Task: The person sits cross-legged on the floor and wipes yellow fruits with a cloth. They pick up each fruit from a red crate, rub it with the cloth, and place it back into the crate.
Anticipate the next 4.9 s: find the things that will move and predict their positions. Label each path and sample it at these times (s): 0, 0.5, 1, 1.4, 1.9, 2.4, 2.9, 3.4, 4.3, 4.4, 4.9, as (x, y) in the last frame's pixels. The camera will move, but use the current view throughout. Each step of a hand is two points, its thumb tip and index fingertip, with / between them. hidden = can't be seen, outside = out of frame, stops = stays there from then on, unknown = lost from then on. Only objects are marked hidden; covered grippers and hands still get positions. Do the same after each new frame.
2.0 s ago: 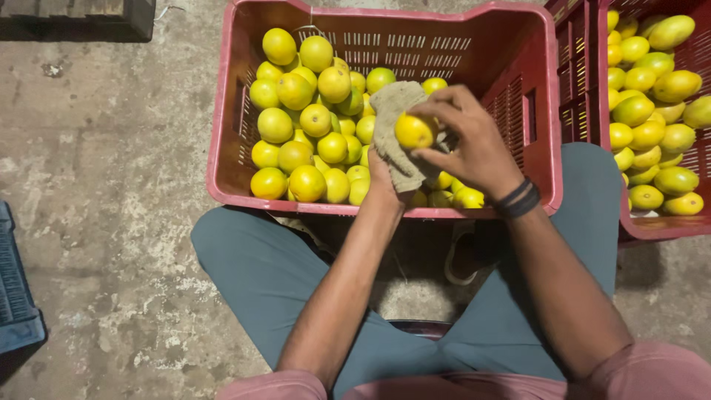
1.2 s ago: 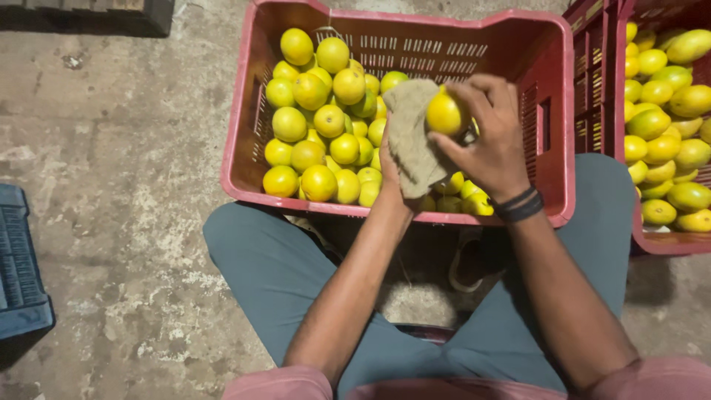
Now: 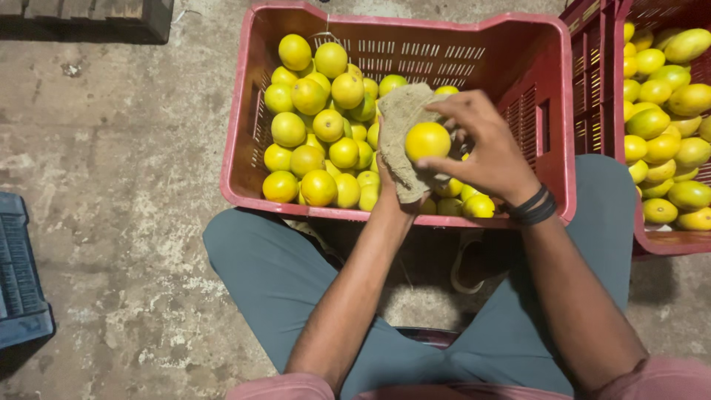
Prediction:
golden yellow fruit: (428, 143) (431, 137) (427, 159) (588, 65) hidden hidden hidden hidden hidden hidden hidden
yellow fruit: (447, 97) (447, 97) (447, 97) (447, 97) (447, 97) (458, 80) (470, 64) (429, 126) (420, 143) (422, 144) (410, 123)
right hand: (423, 165)/(430, 112) (428, 151)/(433, 111) (430, 181)/(439, 133) (572, 76)/(608, 52) (530, 78)/(555, 40) (453, 106)/(447, 86) (456, 91)/(474, 39) (418, 156)/(422, 103) (408, 166)/(417, 125) (413, 166)/(418, 131) (408, 156)/(414, 108)

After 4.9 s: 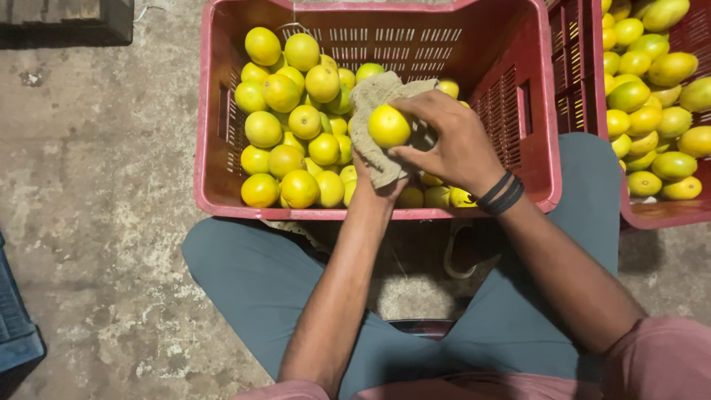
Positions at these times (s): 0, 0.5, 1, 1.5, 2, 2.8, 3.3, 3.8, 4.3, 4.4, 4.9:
beige cloth: hidden hidden hidden hidden (375, 126) (387, 123) (382, 114) (385, 126) (399, 128) (388, 123) (399, 126)
yellow fruit: (389, 126) (397, 111) (394, 149) (389, 141) (395, 118) (413, 98) (400, 140) (402, 129) (419, 98) (403, 125) (424, 97)
right hand: (392, 155)/(395, 105) (403, 131)/(411, 97) (399, 147)/(400, 128) (392, 160)/(397, 123) (398, 141)/(405, 94) (401, 129)/(415, 64) (412, 164)/(395, 115) (414, 162)/(404, 126) (414, 121)/(421, 73) (407, 154)/(405, 100) (414, 129)/(425, 65)

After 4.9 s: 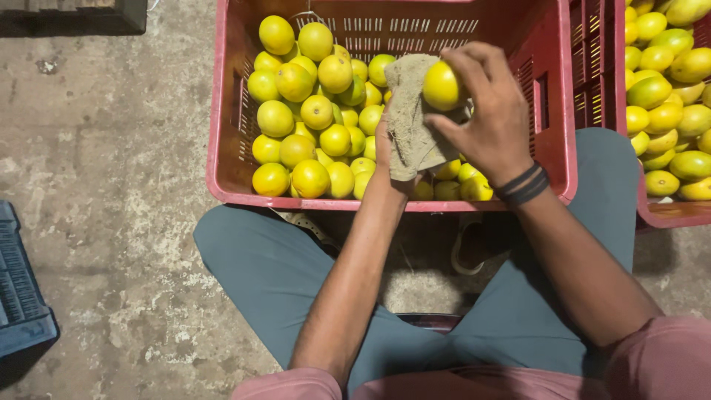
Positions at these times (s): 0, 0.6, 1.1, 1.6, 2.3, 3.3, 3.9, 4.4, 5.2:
beige cloth: (413, 118) hidden hidden hidden (394, 117) (391, 120) (392, 117) (386, 110) (382, 115)
yellow fruit: (444, 86) (580, 43) hidden hidden hidden hidden hidden hidden hidden
greenish-yellow fruit: hidden hidden hidden hidden (442, 54) (413, 105) (423, 108) (411, 128) (414, 104)
right hand: (430, 120)/(446, 52) (575, 72)/(596, 34) (454, 132)/(452, 98) (426, 140)/(424, 129) (441, 67)/(453, 31) (412, 137)/(420, 87) (424, 108)/(426, 84) (411, 141)/(405, 108) (404, 128)/(411, 82)

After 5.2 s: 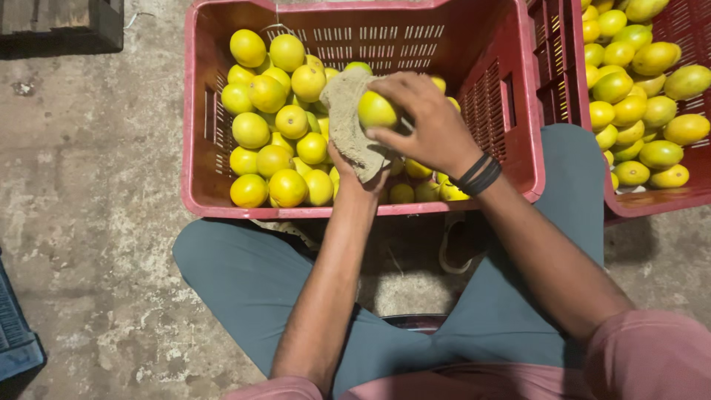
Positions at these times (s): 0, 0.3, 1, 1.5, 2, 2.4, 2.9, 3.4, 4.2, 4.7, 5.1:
beige cloth: (353, 122) (353, 110) (358, 114) (362, 108) (361, 116) (367, 123) (368, 124) (368, 124) (357, 124) (361, 115) (356, 116)
greenish-yellow fruit: (379, 110) (375, 132) (376, 121) (376, 136) (385, 134) (388, 122) (394, 119) (385, 96) (374, 107) (379, 145) (374, 141)
left hand: (341, 108)/(369, 86) (338, 110)/(359, 89) (342, 111)/(372, 87) (341, 107)/(372, 86) (332, 110)/(373, 92) (352, 111)/(386, 95) (338, 106)/(370, 88) (334, 112)/(369, 91) (343, 108)/(371, 91) (344, 112)/(369, 90) (341, 113)/(365, 94)
right hand: (371, 134)/(375, 89) (368, 149)/(370, 110) (385, 120)/(388, 89) (376, 156)/(371, 113) (390, 160)/(381, 105) (383, 149)/(391, 96) (383, 146)/(375, 103) (394, 98)/(394, 69) (384, 114)/(384, 83) (385, 125)/(394, 121) (363, 159)/(382, 119)

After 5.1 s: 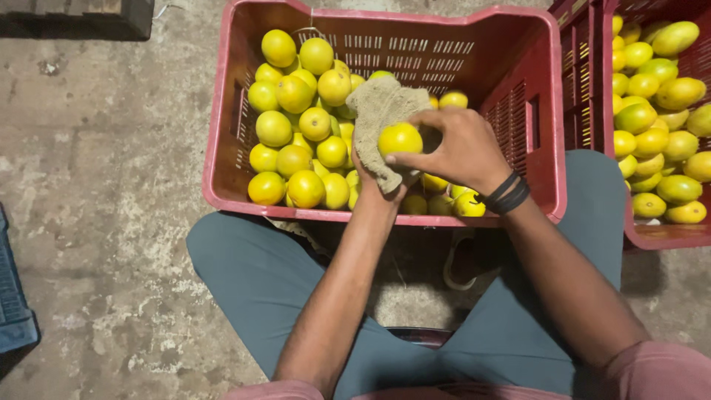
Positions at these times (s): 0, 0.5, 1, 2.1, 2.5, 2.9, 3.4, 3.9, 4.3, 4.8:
beige cloth: (381, 120) (379, 126) (377, 130) (373, 115) (370, 129) (372, 120) (351, 116) (315, 108) (322, 107) (340, 120)
greenish-yellow fruit: (400, 144) (399, 138) (396, 130) (385, 140) (410, 136) (388, 131) (675, 34) hidden hidden hidden
left hand: (366, 116)/(392, 99) (363, 126)/(392, 103) (360, 121)/(386, 99) (359, 114)/(386, 93) (353, 112)/(379, 90) (357, 112)/(385, 92) (314, 108)/(338, 84) (288, 105)/(310, 79) (294, 112)/(314, 88) (307, 121)/(327, 98)
right hand: (388, 161)/(410, 123) (400, 160)/(405, 116) (400, 162)/(403, 114) (393, 163)/(383, 116) (410, 160)/(398, 112) (390, 156)/(396, 107) (642, 47)/(698, 28) (429, 106)/(424, 79) (364, 129)/(366, 119) (429, 111)/(436, 94)

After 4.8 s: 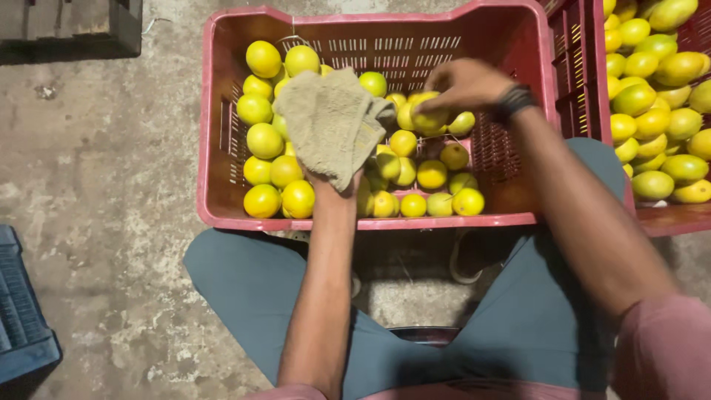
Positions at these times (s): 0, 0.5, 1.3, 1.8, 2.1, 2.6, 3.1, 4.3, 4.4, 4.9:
beige cloth: (333, 124) (376, 144) (377, 130) (383, 132) (390, 129) (385, 129) (387, 135) (364, 125) (368, 121) (369, 129)
yellow fruit: (428, 111) (399, 129) (391, 153) (405, 116) (410, 114) (404, 123) (409, 130) (385, 134) (388, 136) (399, 105)
left hand: (301, 127)/(320, 103) (355, 120)/(384, 100) (360, 127)/(385, 111) (365, 127)/(395, 107) (381, 113)/(410, 102) (370, 122)/(396, 105) (367, 118)/(398, 107) (351, 125)/(375, 106) (351, 124)/(374, 104) (355, 120)/(377, 100)
right hand: (422, 111)/(429, 93) (400, 157)/(404, 103) (389, 174)/(400, 134) (417, 135)/(413, 91) (407, 134)/(413, 86) (420, 112)/(420, 85) (405, 143)/(410, 104) (397, 147)/(389, 108) (397, 161)/(383, 109) (398, 137)/(401, 86)

